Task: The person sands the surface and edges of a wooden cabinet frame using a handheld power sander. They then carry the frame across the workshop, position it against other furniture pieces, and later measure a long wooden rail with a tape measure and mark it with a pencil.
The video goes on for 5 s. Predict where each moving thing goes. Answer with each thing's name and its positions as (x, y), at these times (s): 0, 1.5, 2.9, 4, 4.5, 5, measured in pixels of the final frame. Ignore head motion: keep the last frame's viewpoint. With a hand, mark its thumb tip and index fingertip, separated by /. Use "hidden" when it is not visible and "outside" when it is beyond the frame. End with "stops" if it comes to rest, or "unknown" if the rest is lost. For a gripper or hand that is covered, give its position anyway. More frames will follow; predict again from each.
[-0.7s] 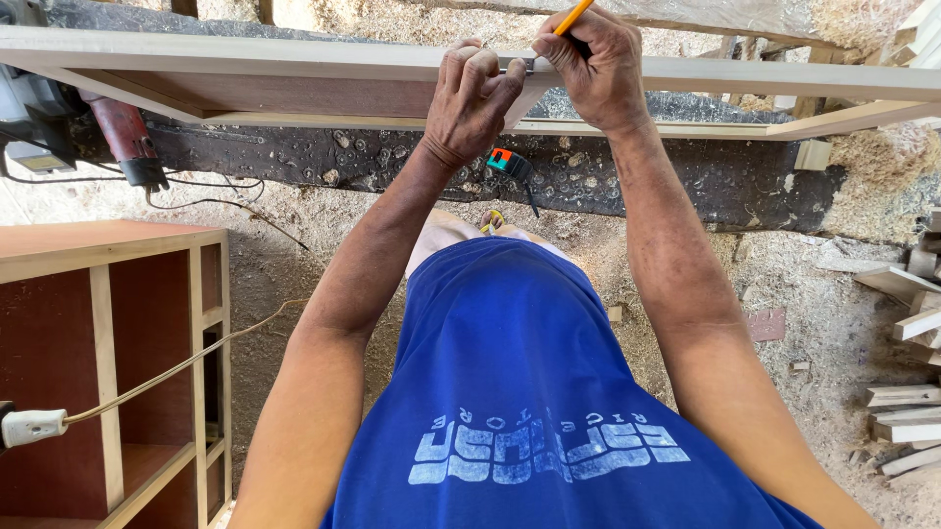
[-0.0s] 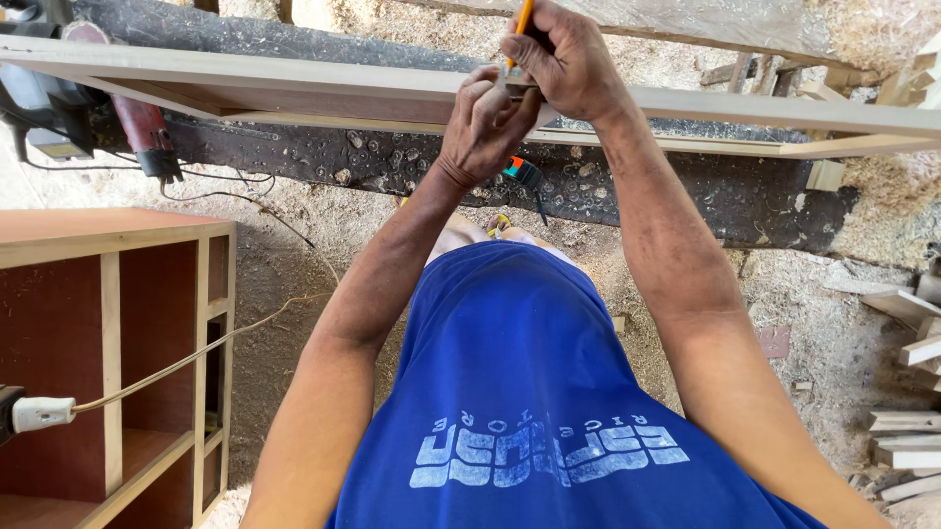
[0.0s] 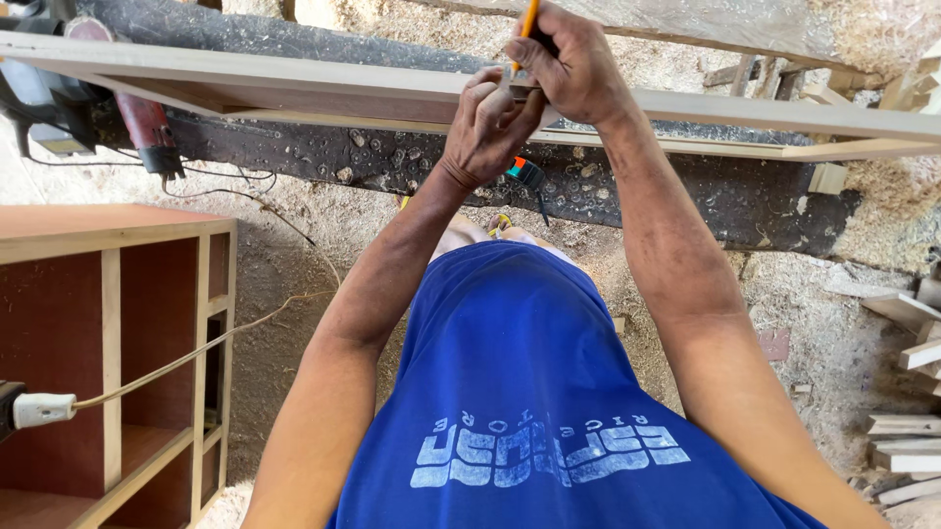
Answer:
orange pencil: (526, 25) (527, 10) (568, 21) (912, 46) outside outside
small metal hinge: (520, 87) (518, 80) (529, 84) (814, 124) outside outside
long wooden framed panel: (456, 96) (455, 92) (464, 91) (594, 112) (709, 113) (677, 115)
left hand: (532, 109)/(547, 90) (526, 105)/(543, 90) (512, 98)/(538, 79) (776, 146)/(818, 122) (925, 131)/outside (907, 132)/outside
right hand: (509, 46)/(517, 47) (502, 47)/(511, 42) (541, 47)/(553, 47) (863, 64)/(861, 71) outside outside

